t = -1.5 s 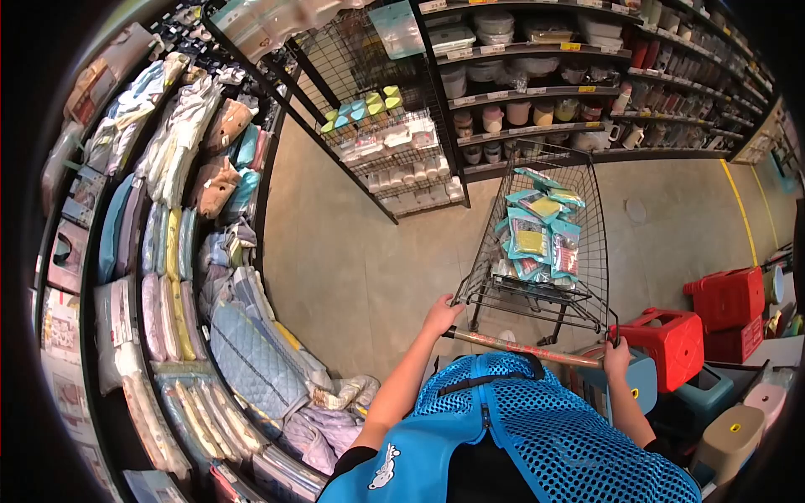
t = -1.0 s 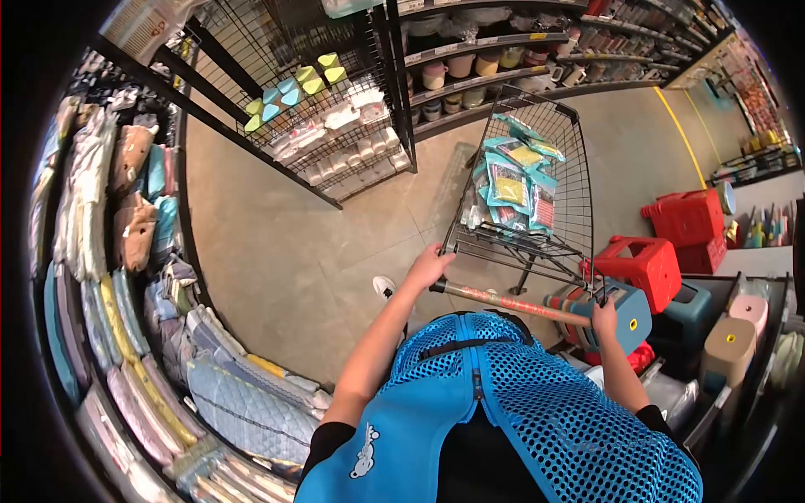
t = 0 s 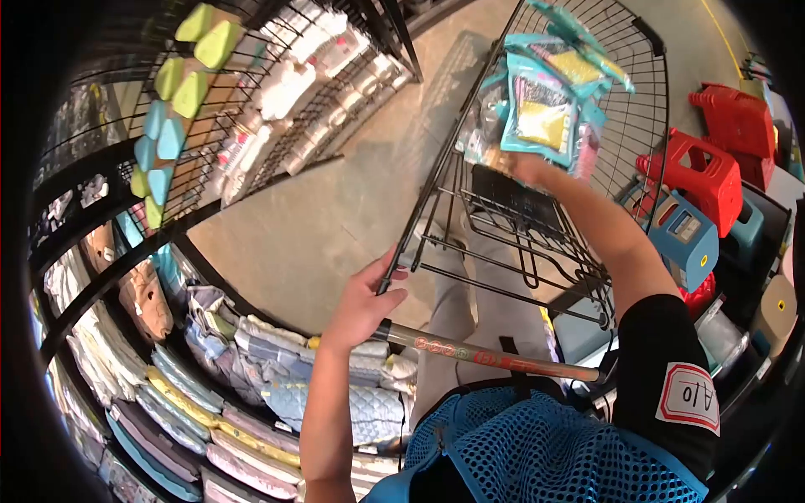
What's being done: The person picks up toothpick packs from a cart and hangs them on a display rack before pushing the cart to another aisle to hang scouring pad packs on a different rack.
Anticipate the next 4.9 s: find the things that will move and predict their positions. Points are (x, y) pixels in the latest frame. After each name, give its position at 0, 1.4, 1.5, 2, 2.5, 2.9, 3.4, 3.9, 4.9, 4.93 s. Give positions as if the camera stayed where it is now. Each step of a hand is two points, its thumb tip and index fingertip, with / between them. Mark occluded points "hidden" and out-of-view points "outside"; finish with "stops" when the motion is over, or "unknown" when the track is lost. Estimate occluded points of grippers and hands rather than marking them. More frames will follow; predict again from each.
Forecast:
black wire shopping cart: (535, 170) (553, 167) (551, 168) (553, 163) (551, 159) (554, 158) (561, 158) stops
teal pack of red scouring pads: (585, 145) (585, 145) (585, 145) (585, 145) (567, 142) (561, 135) (569, 92) (563, 106) stops
stack of toothpick packs: (488, 156) (488, 156) (488, 156) (488, 156) (488, 156) (488, 156) (488, 156) (513, 142) (555, 137) (561, 133)
left hand: (404, 296)/(399, 250) (420, 306)/(418, 258) (420, 307)/(416, 257) (423, 308)/(418, 256) (428, 308)/(424, 251) (429, 308)/(421, 252) (441, 295)/(435, 244) (440, 301)/(430, 248) (441, 298)/(431, 250) (443, 295)/(431, 248)
right hand: (512, 166)/(507, 156) (553, 80)/(559, 51) (552, 71)/(558, 51) (510, 127)/(499, 103) (544, 154)/(545, 142) (543, 132)/(555, 123) (545, 88)/(553, 83) (503, 146)/(510, 120) (565, 146)/(545, 130) (574, 143)/(556, 125)

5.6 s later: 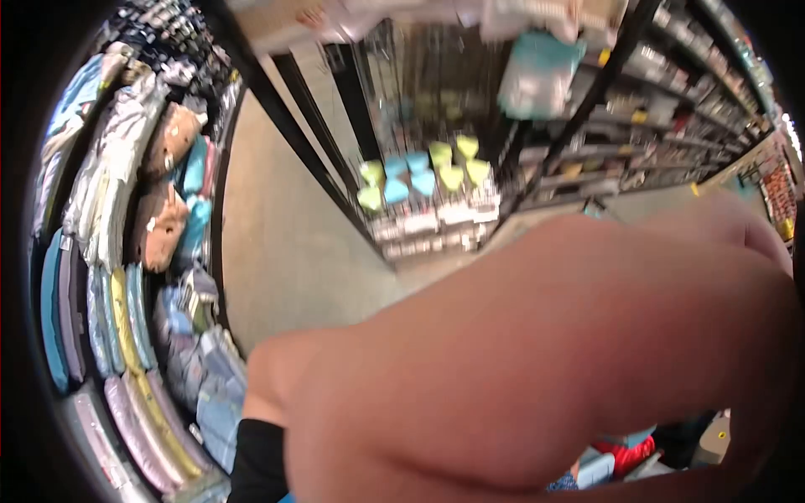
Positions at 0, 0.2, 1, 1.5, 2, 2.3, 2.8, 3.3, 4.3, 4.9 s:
stack of toothpick packs: (564, 310) (549, 334) (429, 451) (332, 448) (259, 412) (252, 346) (373, 277) (381, 284) (285, 429) (222, 328)
bamboo toothpick pack: hidden hidden hidden hidden hidden hidden hidden (462, 277) (335, 205) (332, 125)
right hand: (615, 369)/(600, 323) (571, 374)/(562, 316) (540, 391)/(513, 333) (500, 397)/(465, 340) (446, 360)/(402, 311) (381, 318)/(369, 270) (405, 284)/(405, 259) (460, 266)/(448, 240) (337, 197)/(335, 172) (331, 113)/(331, 103)

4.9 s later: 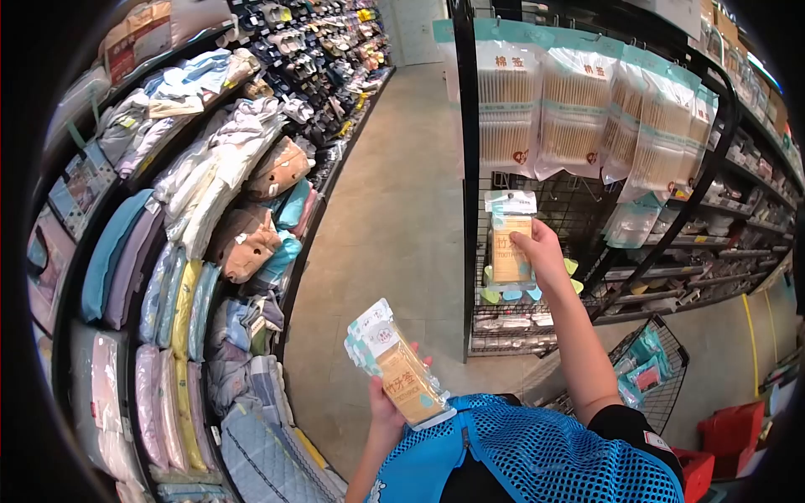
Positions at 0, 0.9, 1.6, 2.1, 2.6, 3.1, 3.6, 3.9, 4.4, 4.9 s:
stack of toothpick packs: (400, 368) (451, 328) (454, 318) (477, 313) (473, 314) (472, 320) (474, 322) (471, 324) (462, 310) (473, 320)
bamboo toothpick pack: (511, 241) (502, 208) stops
bamboo toothpick pack: hidden (499, 307) (555, 242) (536, 206) stops
bamboo toothpick pack: hidden hidden hidden hidden (546, 275) (608, 227) (599, 222) (594, 200) stops
bamboo toothpick pack: hidden hidden hidden hidden hidden hidden hidden hidden (503, 321) (576, 273)
left hand: (372, 376)/(400, 343) (448, 333)/(457, 315) (449, 325)/(458, 302) (481, 326)/(480, 301) (477, 326)/(477, 309) (477, 331)/(477, 310) (479, 333)/(478, 311) (475, 337)/(473, 315) (474, 336)/(464, 317) (477, 336)/(467, 314)
right hand: (512, 233)/(510, 223) (506, 325)/(512, 311) (559, 249)/(560, 242) (539, 285)/(543, 269) (542, 305)/(546, 294) (606, 248)/(608, 243) (596, 238)/(597, 236) (579, 259)/(592, 253) (504, 341)/(508, 326) (570, 306)/(571, 303)

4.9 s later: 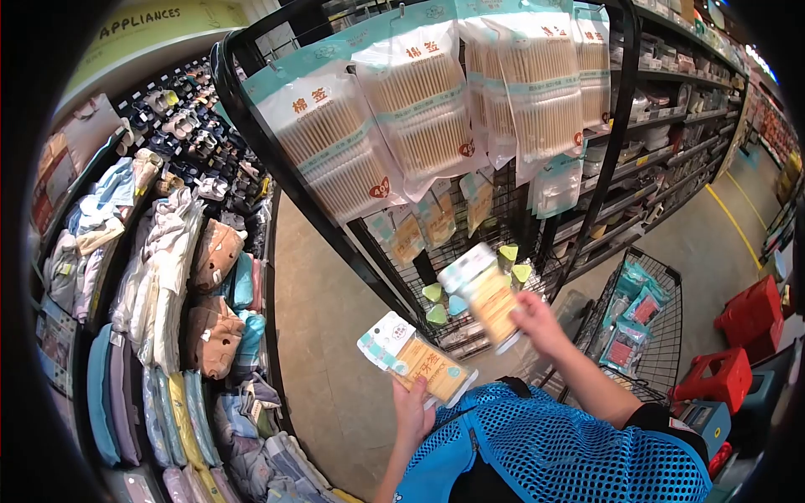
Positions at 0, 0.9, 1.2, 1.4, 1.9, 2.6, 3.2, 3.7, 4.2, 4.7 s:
bamboo toothpick pack: (485, 297) (550, 211) (529, 191) (529, 191) (529, 191) (529, 191) hidden hidden hidden hidden
bamboo toothpick pack: hidden hidden hidden hidden (507, 284) (552, 217) (531, 195) stops
bamboo toothpick pack: hidden hidden hidden hidden hidden hidden (425, 359) (492, 246) (509, 241) (478, 212)
left hand: (424, 377)/(407, 357) (421, 383)/(407, 364) (426, 381)/(411, 362) (424, 382)/(410, 364) (418, 378)/(410, 361) (418, 381)/(413, 363) (436, 376)/(432, 360) (453, 378)/(452, 359) (451, 383)/(454, 367) (433, 404)/(440, 387)
right hand: (510, 312)/(511, 306) (566, 221)/(562, 219) (547, 235)/(540, 239) (481, 331)/(472, 330) (519, 296)/(516, 284) (562, 224)/(555, 217) (475, 349)/(469, 348) (517, 269)/(516, 260) (532, 255)/(528, 248) (519, 270)/(507, 269)

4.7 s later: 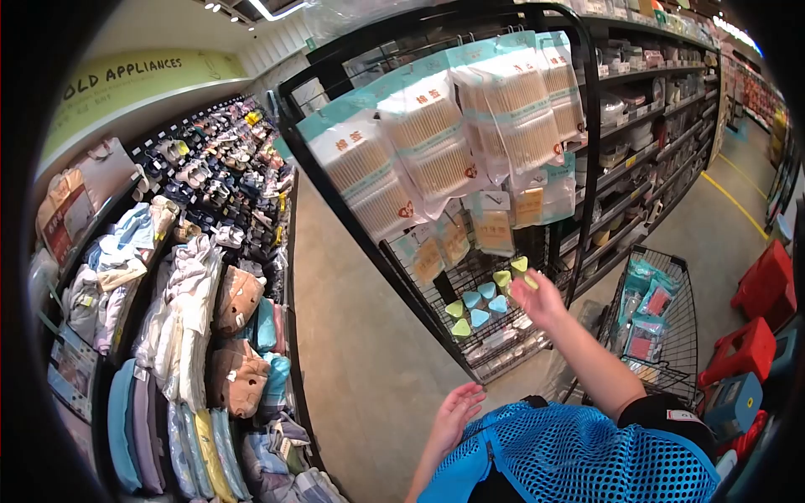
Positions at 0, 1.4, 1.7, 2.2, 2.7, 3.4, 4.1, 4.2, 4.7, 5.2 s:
left hand: (467, 398)/(472, 385) (474, 477)/(521, 475) (417, 481)/(479, 486) (446, 491)/(502, 490) outside/(493, 498) (451, 499)/(505, 490) outside/(491, 496) (463, 501)/(514, 490) (480, 484)/(526, 476) (478, 477)/(525, 469)
right hand: (529, 272)/(519, 274) outside outside outside outside outside outside outside outside outside

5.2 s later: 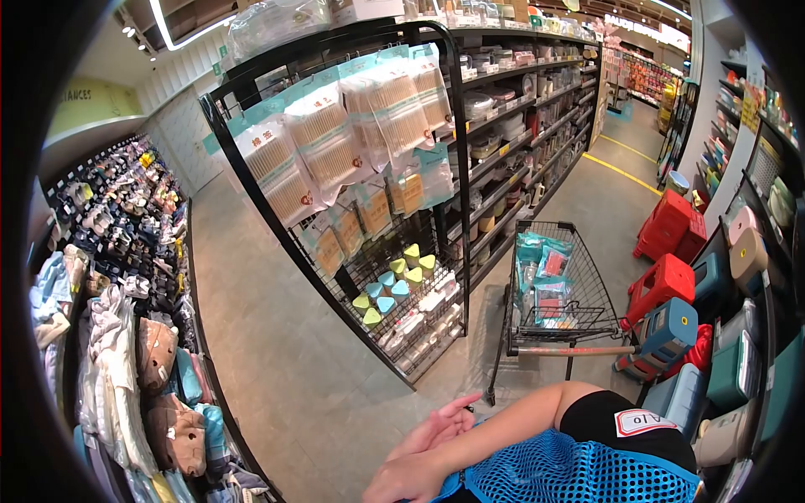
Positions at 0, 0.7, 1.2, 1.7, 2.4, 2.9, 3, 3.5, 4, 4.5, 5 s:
small bunch of toothpick packs: hidden hidden hidden (557, 332) (557, 332) (554, 330) (553, 332) (550, 333) (548, 336) (548, 334) (566, 316)
left hand: (432, 409)/(474, 401) (399, 414)/(455, 401) (423, 419)/(472, 400) (448, 428)/(445, 433) (530, 465)/(527, 472) (530, 466)/(527, 473) (529, 466)/(526, 473) (527, 469)/(524, 476) (527, 469)/(525, 476) (527, 469)/(524, 474) (520, 460)/(517, 463)
right hand: outside outside outside (514, 305)/(502, 297) (565, 328)/(564, 318) (560, 327)/(559, 312) (558, 329)/(559, 316) (556, 330)/(554, 316) (555, 333)/(551, 321) (557, 331)/(554, 330) (567, 307)/(566, 314)

